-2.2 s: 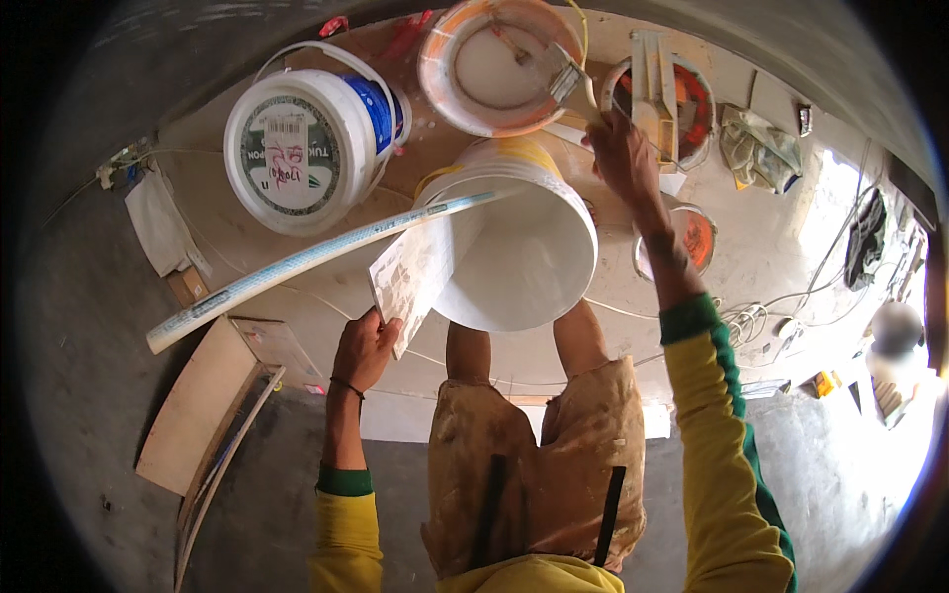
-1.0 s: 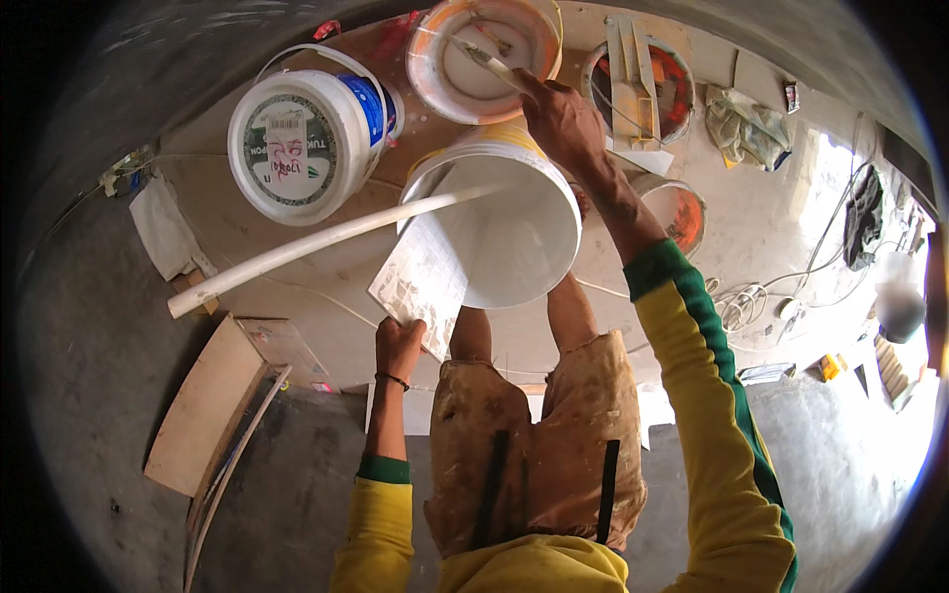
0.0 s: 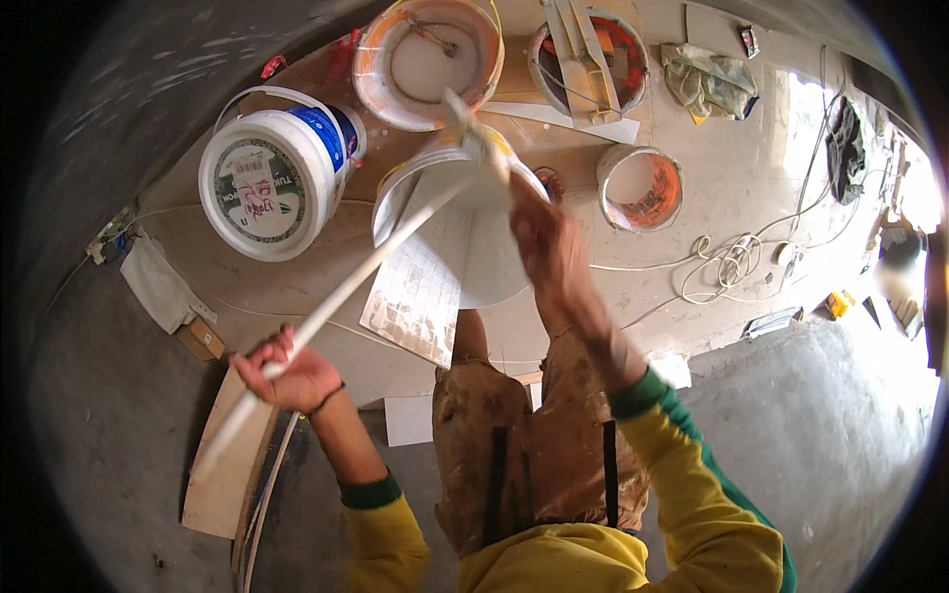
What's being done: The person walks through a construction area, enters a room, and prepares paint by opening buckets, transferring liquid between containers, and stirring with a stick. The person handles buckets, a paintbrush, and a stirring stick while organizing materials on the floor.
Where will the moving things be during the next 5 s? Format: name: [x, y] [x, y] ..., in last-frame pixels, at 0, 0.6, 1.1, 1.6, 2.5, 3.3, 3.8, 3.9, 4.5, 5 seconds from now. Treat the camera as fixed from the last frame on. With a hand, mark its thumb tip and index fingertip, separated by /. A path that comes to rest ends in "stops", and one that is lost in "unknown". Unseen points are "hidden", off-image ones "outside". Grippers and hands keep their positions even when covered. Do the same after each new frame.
paintbrush with pale handle: [477, 139] [434, 267] [456, 223] [439, 241] [455, 235] [469, 190] [481, 188] [480, 192] [488, 234] [486, 263]
long white PVC stirring pipe: [329, 305] [336, 380] [352, 381] [373, 392] [335, 371] [328, 377] [311, 369] [313, 367] [294, 379] [301, 405]
left hand: [235, 362]/[268, 362] [251, 478]/[289, 481] [318, 523]/[325, 520] [371, 542]/[365, 545] [263, 501]/[255, 487] [250, 486]/[252, 483] [214, 506]/[216, 496] [212, 514]/[214, 503] [213, 523]/[216, 505] [230, 503]/[230, 489]
right hand: [516, 216]/[513, 175] [457, 293]/[448, 274] [476, 236]/[471, 225] [459, 253]/[450, 242] [482, 270]/[478, 247] [483, 227]/[478, 206] [495, 222]/[496, 200] [491, 228]/[494, 207] [507, 258]/[499, 267] [500, 299]/[498, 302]

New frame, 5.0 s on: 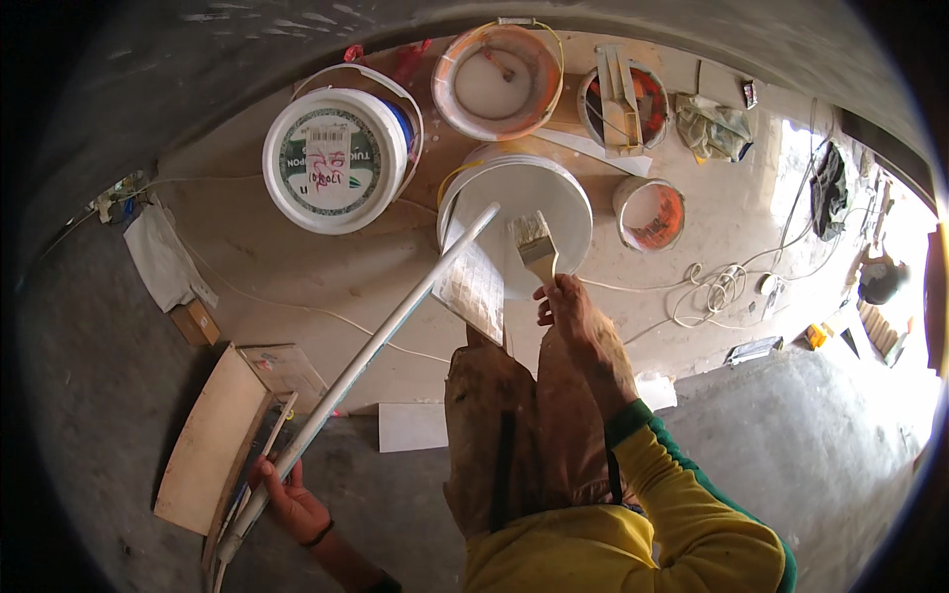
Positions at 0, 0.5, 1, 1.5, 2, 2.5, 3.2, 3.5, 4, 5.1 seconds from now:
paintbrush with pale handle: [538, 254] [484, 258] [521, 211] [597, 131] [532, 112] [481, 102] [497, 100] [471, 116] [485, 122] [497, 102]
long white PVC stirring pipe: [356, 368] [356, 376] [358, 381] [312, 249] [398, 140] [395, 156] [384, 166] [390, 183] [390, 194] [392, 199]
left hand: [261, 471]/[259, 457] [284, 475]/[256, 450] [274, 507]/[255, 497] [189, 464]/[182, 443] [311, 175]/[319, 156] [282, 211]/[304, 216] [254, 243]/[280, 220] [243, 283]/[302, 251] [261, 302]/[307, 258] [281, 300]/[305, 292]
right hand: [549, 284]/[545, 288] [523, 289]/[519, 269] [542, 231]/[539, 226] [608, 172]/[604, 170] [508, 101]/[510, 100] [507, 109]/[508, 108] [518, 105]/[509, 99] [499, 121]/[492, 117] [506, 121]/[510, 122] [508, 107]/[509, 103]

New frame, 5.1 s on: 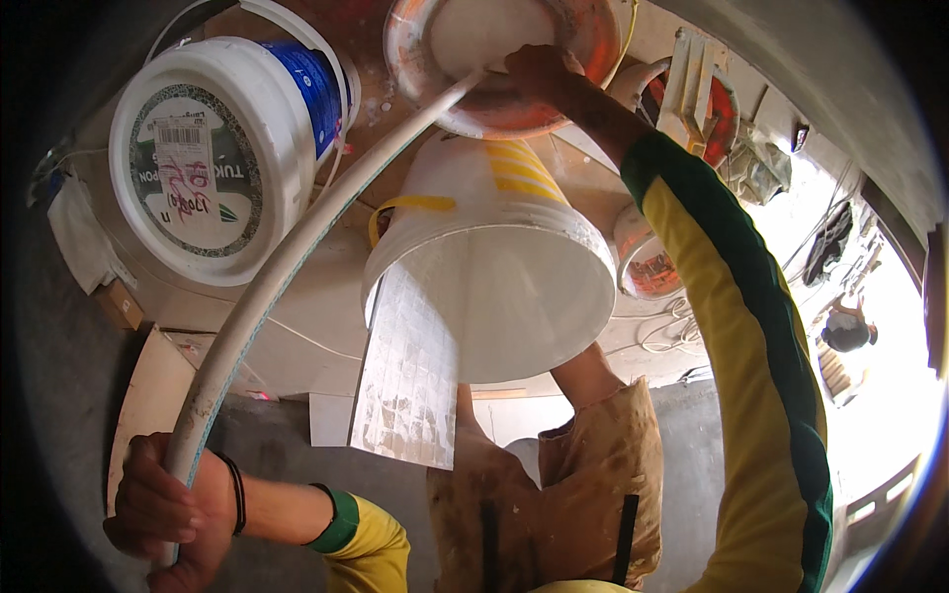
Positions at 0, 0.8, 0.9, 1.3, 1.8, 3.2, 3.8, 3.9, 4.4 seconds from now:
paintbrush with pale handle: [498, 68] [485, 81] [503, 67] outside [549, 55] [548, 47] [551, 9] [550, 26] [560, 57]
long white PVC stirring pipe: [274, 279] [276, 304] [286, 295] [284, 292] [280, 303] hidden hidden hidden outside
left hand: [154, 576]/[170, 547] [158, 533]/[172, 516] [162, 534]/[174, 517] [173, 514]/[177, 500] [190, 543]/[198, 524] unknown
right hand: [515, 80]/[517, 73] [509, 89]/[515, 87] [519, 75]/[525, 75] [563, 53]/[555, 20] [584, 67]/[578, 52] [591, 82]/[582, 59] [595, 72]/[597, 48] [588, 70]/[588, 52] [566, 95]/[573, 81]

